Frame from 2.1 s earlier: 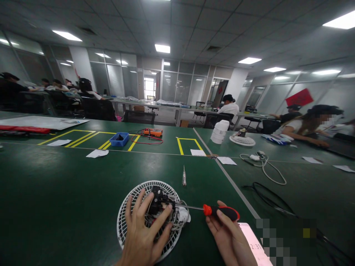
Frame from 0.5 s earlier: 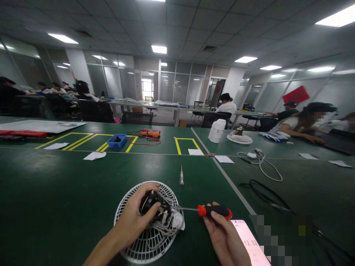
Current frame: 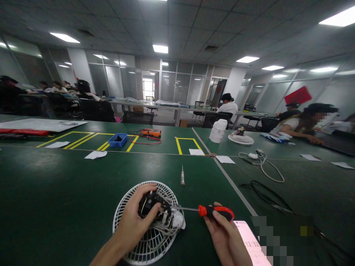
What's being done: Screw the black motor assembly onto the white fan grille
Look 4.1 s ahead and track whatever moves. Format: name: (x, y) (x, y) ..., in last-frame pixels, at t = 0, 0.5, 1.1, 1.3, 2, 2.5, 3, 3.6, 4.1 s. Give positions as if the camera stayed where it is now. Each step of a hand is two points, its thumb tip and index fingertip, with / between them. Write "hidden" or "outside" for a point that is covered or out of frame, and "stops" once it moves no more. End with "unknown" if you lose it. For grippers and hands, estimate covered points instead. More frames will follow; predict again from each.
red and black screwdriver: (209, 211) (208, 211) (207, 210) (207, 209) (207, 211) (207, 210) (208, 210) (209, 211) (211, 227)
left hand: (156, 201)/(155, 189) (157, 206)/(155, 189) (157, 206)/(153, 189) (157, 206)/(153, 189) (157, 206)/(152, 189) (158, 206)/(153, 189) (158, 206)/(153, 190) (158, 206)/(152, 189) (157, 206)/(146, 181)
right hand: (216, 208)/(217, 204) (215, 205)/(215, 201) (213, 210)/(215, 200) (216, 207)/(217, 198) (218, 213)/(218, 200) (218, 212)/(221, 203) (218, 206)/(219, 204) (217, 206)/(219, 204) (206, 209)/(206, 205)

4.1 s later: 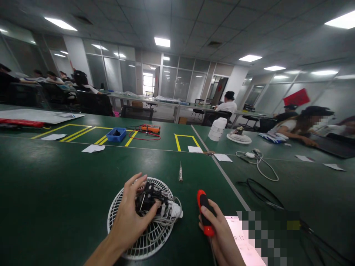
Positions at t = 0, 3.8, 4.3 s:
white fan grille with black motor assembly: (143, 215) (2, 220) (2, 220)
red and black screwdriver: (207, 222) (207, 233) (207, 233)
left hand: (155, 200)/(145, 176) (84, 194)/(89, 187) (167, 216)/(173, 216)
right hand: (202, 204)/(203, 200) (190, 221)/(184, 206) (195, 215)/(189, 199)

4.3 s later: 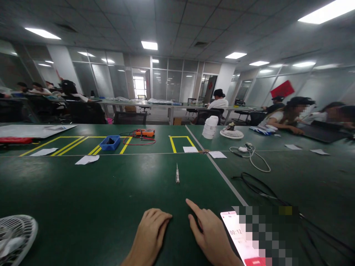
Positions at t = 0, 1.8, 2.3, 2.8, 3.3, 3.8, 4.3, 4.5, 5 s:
white fan grille with black motor assembly: (10, 239) (10, 239) (70, 225) (108, 216) (134, 210) (148, 211) stops
left hand: (167, 220)/(173, 219) (116, 201)/(114, 191) unknown
right hand: (194, 214)/(186, 199) (176, 237)/(171, 230) (166, 258)/(159, 227) (166, 256)/(163, 221) (176, 242)/(164, 237) (177, 242)/(166, 242) (179, 238)/(172, 232) (180, 238)/(173, 231) (178, 238)/(170, 234)

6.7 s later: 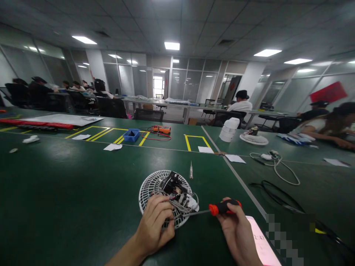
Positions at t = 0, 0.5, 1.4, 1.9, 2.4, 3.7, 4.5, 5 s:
left hand: (168, 216)/(173, 219) (163, 209)/(169, 209) (165, 207)/(170, 207) (167, 206)/(172, 206) (168, 207)/(173, 205) (172, 203)/(178, 198) (171, 195)/(166, 177) (171, 198)/(168, 186)

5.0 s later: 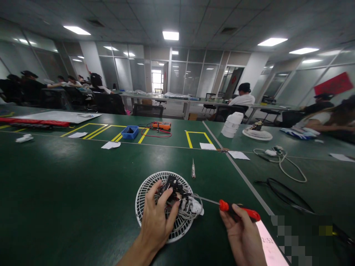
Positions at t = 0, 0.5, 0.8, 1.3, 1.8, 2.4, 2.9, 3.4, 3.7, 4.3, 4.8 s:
left hand: (173, 201)/(170, 189) (174, 203)/(177, 195) (174, 203)/(179, 194) (176, 206)/(184, 196) (175, 205)/(184, 196) (176, 206)/(185, 196) (176, 206)/(184, 196) (176, 206)/(184, 196) (176, 206)/(184, 196) (174, 206)/(179, 195) (174, 205)/(177, 194)
right hand: (232, 202)/(238, 206) (231, 202)/(237, 206) (228, 201)/(233, 202) (232, 199)/(235, 199) (236, 198)/(237, 195) (239, 200)/(233, 196) (234, 201)/(231, 197) (231, 201)/(230, 198) (233, 201)/(231, 198) (230, 201)/(231, 196) (227, 201)/(233, 209)

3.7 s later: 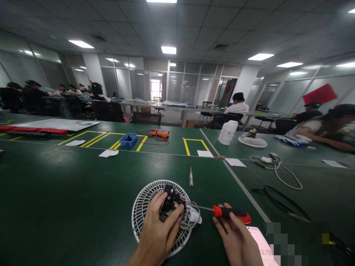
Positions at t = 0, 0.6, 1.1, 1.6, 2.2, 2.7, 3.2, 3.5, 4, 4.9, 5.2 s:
white fan grille with black motor assembly: (162, 216) (163, 216) (162, 216) (162, 216) (162, 217) (162, 217) (163, 217) (163, 217) (157, 227) (156, 226) (154, 225)
left hand: (173, 215)/(182, 205) (172, 216)/(176, 205) (172, 214)/(174, 203) (170, 212)/(173, 202) (171, 212)/(175, 202) (169, 212)/(175, 204) (169, 212)/(175, 203) (169, 212)/(175, 202) (166, 207)/(169, 190) (167, 205)/(162, 184) (165, 206)/(160, 183)
right hand: (230, 209)/(228, 207) (227, 210)/(228, 204) (224, 209)/(230, 218) (229, 210)/(228, 206) (224, 206)/(228, 221) (223, 211)/(225, 215) (228, 213)/(228, 217) (226, 209)/(231, 225) (223, 210)/(232, 227) (221, 209)/(222, 216) (221, 210)/(222, 217)

